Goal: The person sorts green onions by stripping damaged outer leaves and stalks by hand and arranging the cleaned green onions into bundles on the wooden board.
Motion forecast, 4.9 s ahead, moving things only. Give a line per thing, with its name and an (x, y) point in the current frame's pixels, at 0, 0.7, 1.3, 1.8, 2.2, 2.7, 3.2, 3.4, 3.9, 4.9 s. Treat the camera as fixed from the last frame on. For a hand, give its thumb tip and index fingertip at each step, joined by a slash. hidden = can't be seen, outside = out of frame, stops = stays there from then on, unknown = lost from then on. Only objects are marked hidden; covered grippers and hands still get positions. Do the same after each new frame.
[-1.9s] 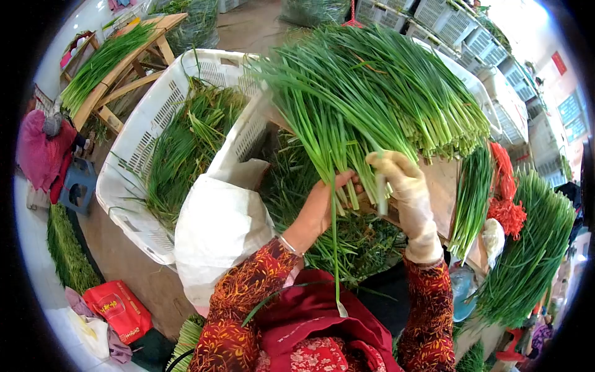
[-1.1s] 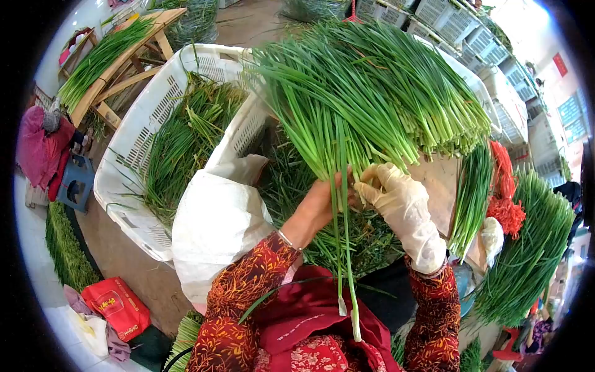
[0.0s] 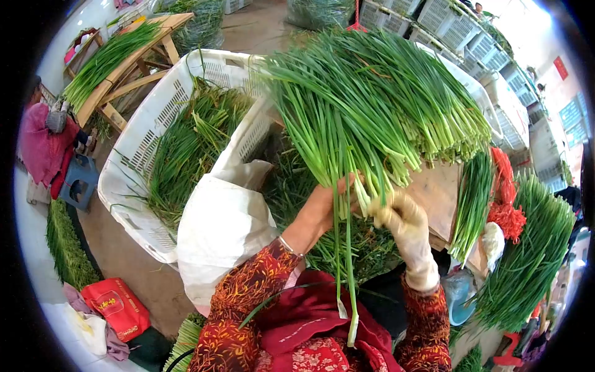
thick bunch of green onions: (321, 138) (314, 138) (318, 138) (300, 134) (300, 137) (308, 144) (307, 140) (303, 140) (307, 140) (312, 148)
left hand: (345, 173)/(356, 174) (342, 177)/(341, 181) (348, 180)/(350, 180) (333, 172)/(333, 169) (343, 176)/(343, 172) (342, 175)/(351, 177) (337, 173)/(343, 171) (336, 177)/(344, 180) (335, 172)/(343, 173) (348, 188)/(352, 187)
right hand: (376, 228)/(371, 220) (352, 209)/(358, 216) (355, 191)/(352, 182) (372, 220)/(379, 213) (355, 185)/(364, 177) (352, 209)/(358, 202) (368, 211)/(373, 205) (348, 192)/(356, 183) (358, 233)/(370, 217) (357, 181)/(362, 178)

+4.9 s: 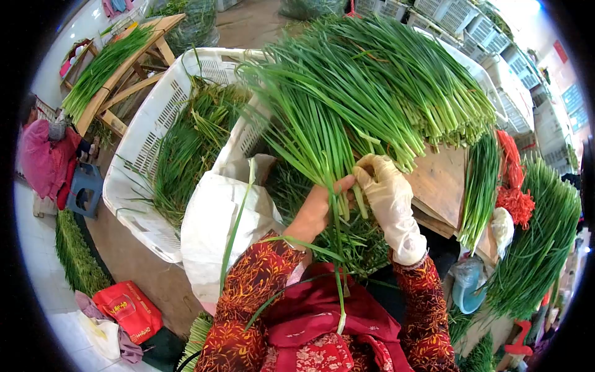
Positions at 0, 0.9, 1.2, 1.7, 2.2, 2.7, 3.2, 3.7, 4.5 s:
thick bunch of green onions: (311, 138) (308, 137) (314, 132) (293, 123) (268, 117) (312, 124) (316, 135) (308, 130) (304, 125)
left hand: (350, 177)/(355, 176) (347, 170)/(351, 163) (356, 173)/(356, 160) (336, 155)/(343, 153) (319, 149)/(323, 148) (357, 167)/(358, 162) (359, 179)/(364, 177) (337, 165)/(347, 166) (342, 165)/(343, 158)
right hand: (359, 169)/(363, 166) (368, 258)/(377, 241) (323, 252)/(329, 250) (377, 178)/(378, 167) (350, 185)/(354, 179) (406, 154)/(412, 151) (370, 179)/(378, 176) (332, 271)/(335, 262) (367, 160)/(376, 160)

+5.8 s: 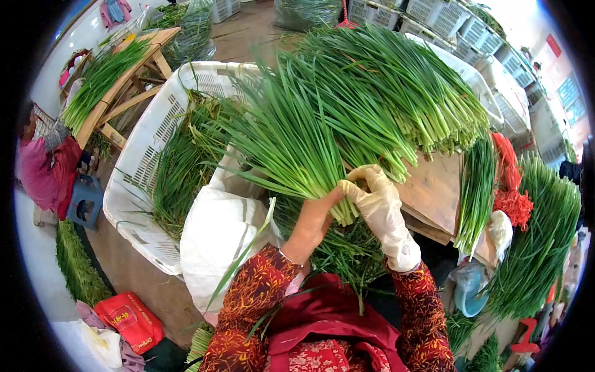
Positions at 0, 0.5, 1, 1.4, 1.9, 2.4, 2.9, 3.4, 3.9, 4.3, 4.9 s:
thick bunch of green onions: (297, 147) (272, 145) (296, 153) (296, 151) (284, 147) (289, 144) (303, 150) (302, 170) (304, 181) (306, 186) (381, 192)
left hand: (341, 189)/(341, 178) (319, 173)/(321, 168) (343, 187)/(341, 179) (343, 189)/(342, 181) (330, 181)/(331, 177) (339, 187)/(347, 177) (321, 170)/(331, 165) (367, 208)/(364, 192) (375, 228)/(373, 206) (379, 239)/(379, 220) (435, 308)/(442, 292)
right hand: (348, 182)/(354, 179) (356, 241)/(362, 229) (366, 205)/(370, 199) (354, 198)/(358, 192) (377, 268)/(378, 259) (361, 196)/(360, 196) (342, 265)/(349, 277) (384, 223)/(383, 211) (398, 226)/(392, 201) (418, 233)/(414, 211) (413, 313)/(414, 284)

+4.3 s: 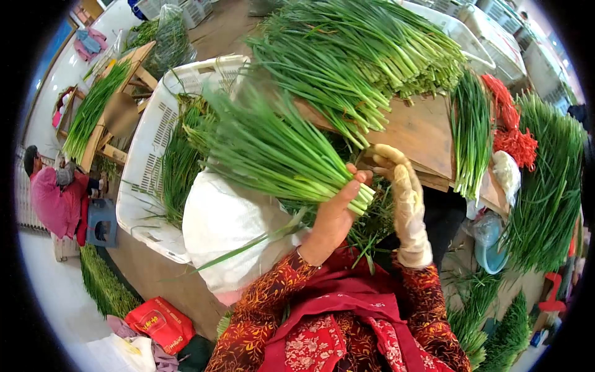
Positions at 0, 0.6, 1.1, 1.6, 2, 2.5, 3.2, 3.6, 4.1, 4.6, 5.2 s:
thick bunch of green onions: (284, 153) (357, 141) (508, 113) (479, 130) (475, 134) stops
thin bunch of green onions: hidden hidden hidden hidden hidden hidden hidden hidden (316, 108) (316, 112) (311, 125)
left hand: (355, 187)/(352, 169) (434, 258)/(440, 239) (528, 99)/(522, 104) (498, 167)/(500, 160) (492, 140)/(496, 117) (476, 139)/(466, 115) (458, 176)/(453, 154) (387, 268)/(391, 264) (327, 160)/(333, 156) (322, 141)/(330, 139) (316, 155)/(323, 148)
right hand: (393, 175)/(387, 153) (409, 266)/(405, 233) (504, 190)/(493, 199) (489, 180)/(474, 192) (501, 207)/(494, 207) (488, 183)/(493, 172) (495, 158)/(499, 138) (472, 154)/(471, 134) (357, 156)/(362, 162) (344, 148)/(341, 160) (335, 168)/(328, 185)

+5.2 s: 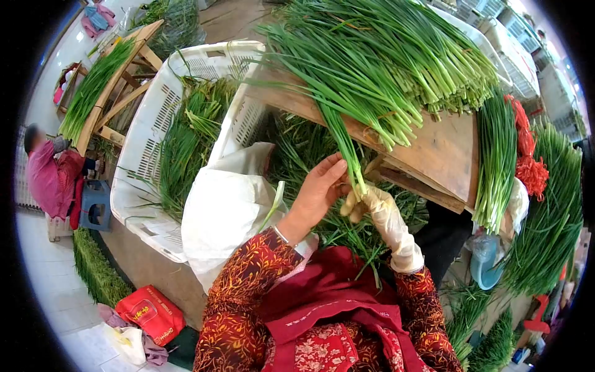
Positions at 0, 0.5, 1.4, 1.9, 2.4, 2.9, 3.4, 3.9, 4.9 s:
thin bunch of green onions: (337, 130) (336, 127) (320, 123) (319, 119) (318, 122) (279, 112) (304, 120) (284, 120) (297, 128)
left hand: (339, 164)/(347, 156) (344, 163)/(353, 160) (340, 154)/(344, 147) (337, 161)/(344, 148) (338, 162)/(343, 154) (306, 137)/(311, 135) (334, 148)/(335, 152) (315, 140)/(312, 148) (326, 150)/(335, 146)
right hand: (361, 184)/(349, 200) (359, 169)/(357, 170) (371, 195)/(372, 187) (352, 179)/(344, 188) (348, 171)/(350, 165) (361, 191)/(368, 179) (361, 182)/(366, 178) (353, 262)/(357, 256) (357, 250)/(359, 261)

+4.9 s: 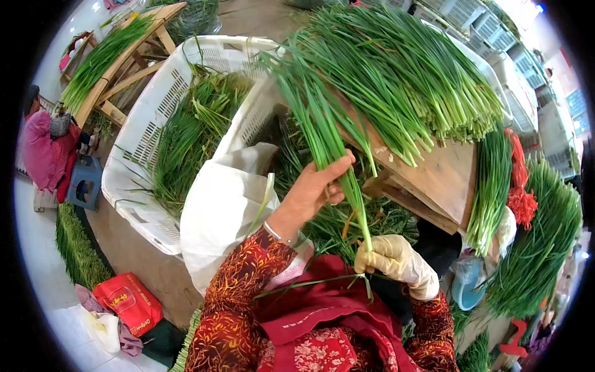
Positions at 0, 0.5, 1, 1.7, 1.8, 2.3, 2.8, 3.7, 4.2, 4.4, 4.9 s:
thin bunch of green onions: (321, 135) (315, 134) (313, 121) (317, 126) (321, 128) (310, 128) (315, 125) (312, 128) (308, 130) (281, 126) (312, 128)
left hand: (346, 160)/(352, 158) (343, 155)/(341, 154) (343, 159)/(350, 150) (339, 153)/(338, 155) (349, 162)/(350, 165) (341, 156)/(343, 159) (337, 158)/(346, 158) (343, 162)/(345, 156) (345, 165)/(353, 156) (324, 148)/(331, 141) (357, 153)/(359, 153)
right hand: (364, 258)/(362, 269) (367, 218)/(378, 196) (378, 171)/(375, 173) (367, 194)/(372, 188) (367, 190)/(372, 185) (383, 203)/(389, 185) (354, 151)/(355, 150) (350, 207)/(357, 201) (355, 176)/(360, 169) (391, 158)/(401, 152) (393, 147)/(402, 148)

